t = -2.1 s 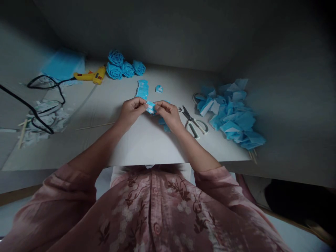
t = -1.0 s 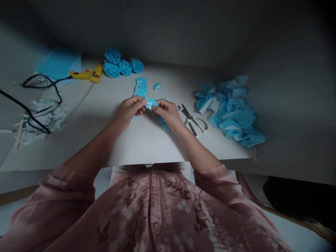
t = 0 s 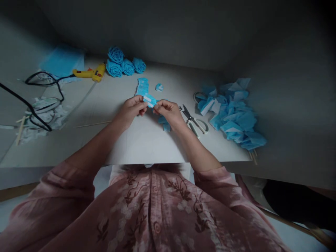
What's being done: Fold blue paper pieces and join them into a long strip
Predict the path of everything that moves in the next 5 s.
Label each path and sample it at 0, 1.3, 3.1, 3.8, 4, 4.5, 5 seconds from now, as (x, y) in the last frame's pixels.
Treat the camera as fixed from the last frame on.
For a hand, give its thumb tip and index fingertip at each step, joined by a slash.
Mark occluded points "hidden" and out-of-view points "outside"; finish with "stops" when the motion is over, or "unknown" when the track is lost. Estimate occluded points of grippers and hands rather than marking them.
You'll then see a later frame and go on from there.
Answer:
left hand: (148, 104)/(145, 104) (147, 109)/(148, 109) (82, 95)/(75, 80) (145, 102)/(142, 104) (147, 105)/(143, 107) (146, 105)/(146, 108) (147, 107)/(148, 109)
right hand: (151, 105)/(155, 110) (152, 108)/(155, 112) (154, 102)/(158, 107) (154, 102)/(151, 104) (149, 106)/(153, 110) (150, 103)/(154, 109) (150, 106)/(152, 111)

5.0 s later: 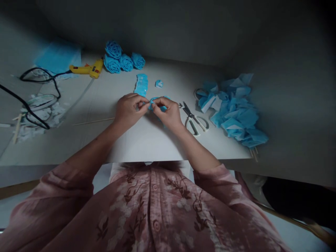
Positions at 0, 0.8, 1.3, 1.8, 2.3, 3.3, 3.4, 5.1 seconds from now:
taped blue paper petal: (152, 104) (152, 105) (151, 105) (153, 103) (153, 105) (151, 106) (151, 106) (158, 95)
right hand: (149, 103)/(151, 108) (148, 105)/(151, 109) (149, 103)/(151, 107) (149, 104)/(153, 107) (148, 107)/(151, 109) (147, 107)/(151, 109) (147, 106)/(151, 108) (157, 95)/(160, 100)

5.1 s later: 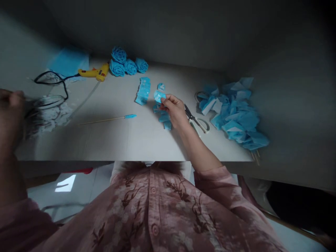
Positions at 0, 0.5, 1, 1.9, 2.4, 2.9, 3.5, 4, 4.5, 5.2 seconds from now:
long blue paper petal strip: (143, 91) (143, 91) (146, 89) (150, 87) (152, 88) (155, 89) (158, 90) (158, 89) (156, 89) (160, 97)
taped blue paper petal: (160, 97) (160, 96) (161, 96) (152, 102) (153, 102) (155, 102) (156, 100) (158, 98) (156, 97) hidden
right hand: (158, 97)/(162, 102) (160, 96)/(163, 101) (160, 96)/(164, 101) (152, 103)/(160, 84) (151, 102)/(158, 85) (153, 102)/(159, 105) (154, 100)/(160, 105) (161, 94)/(155, 98) (161, 95)/(164, 84) (157, 98)/(162, 83)

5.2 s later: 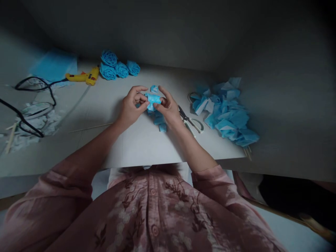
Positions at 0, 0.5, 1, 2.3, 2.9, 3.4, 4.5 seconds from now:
long blue paper petal strip: (153, 101) (154, 100) (152, 101) (151, 101) (148, 97) (153, 100) (139, 98)
left hand: (148, 104)/(146, 90) (147, 98)/(144, 88) (148, 102)/(143, 86) (150, 104)/(145, 88) (144, 101)/(139, 84) (142, 89)/(139, 84) (128, 78)/(137, 88)
right hand: (151, 101)/(155, 86) (153, 99)/(157, 85) (150, 101)/(154, 87) (149, 103)/(153, 90) (156, 97)/(160, 84) (157, 94)/(161, 83) (146, 108)/(147, 95)

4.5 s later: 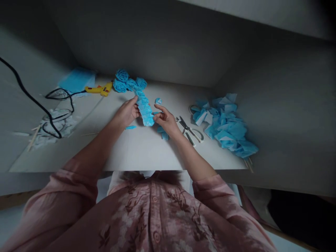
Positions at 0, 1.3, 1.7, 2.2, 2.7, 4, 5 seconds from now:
long blue paper petal strip: (145, 109) (145, 107) (142, 110) (144, 107) (144, 103) (138, 107) (142, 105)
left hand: (137, 92)/(144, 99) (140, 96)/(140, 99) (138, 99)/(132, 103) (136, 92)/(140, 101) (142, 106)/(142, 102) (131, 98)/(131, 99) (138, 99)/(139, 94)
right hand: (151, 117)/(152, 106) (143, 95)/(151, 102) (143, 100)/(145, 104) (145, 103)/(147, 96) (150, 97)/(153, 90) (147, 110)/(147, 99) (191, 107)/(187, 107)

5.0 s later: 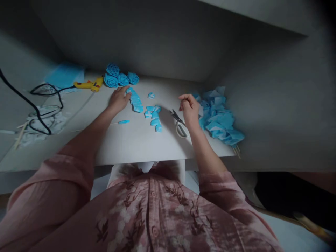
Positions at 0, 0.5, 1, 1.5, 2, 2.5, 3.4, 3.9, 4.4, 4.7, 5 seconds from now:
folded blue paper petal: (158, 128) (158, 128) (158, 128) (150, 137) (122, 132) (122, 130) stops
folded blue paper petal with white tape: (155, 122) (155, 122) (155, 122) (155, 122) (140, 124) (138, 124) (130, 129) stops
folded blue paper petal: (155, 115) (155, 115) (155, 115) (155, 115) (155, 115) (155, 115) (143, 127) (140, 132) stops
folded blue paper petal: (150, 109) (150, 109) (150, 109) (150, 109) (150, 109) (150, 109) (150, 109) (142, 120) stops
folded blue paper petal with white tape: (158, 109) (158, 109) (158, 109) (158, 109) (158, 109) (158, 109) (158, 109) (158, 109) (147, 112) (149, 120) (149, 120)
small folded blue paper petal: (151, 95) (151, 95) (151, 95) (151, 95) (151, 95) (151, 95) (151, 95) (151, 95) (151, 95) (150, 99) (145, 103)
left hand: (130, 93)/(131, 89) (113, 94)/(119, 94) (112, 99)/(116, 101) (113, 100)/(120, 100) (120, 105)/(128, 105) (123, 108)/(130, 109) stops
right hand: (182, 99)/(179, 99) (177, 118)/(172, 113) (179, 120)/(173, 114) (151, 138)/(150, 131) (138, 138)/(132, 130) (142, 133)/(141, 122) (141, 133)/(137, 117) (138, 125)/(136, 111) (148, 110)/(145, 97) (150, 94)/(148, 87) (149, 97)/(146, 100)

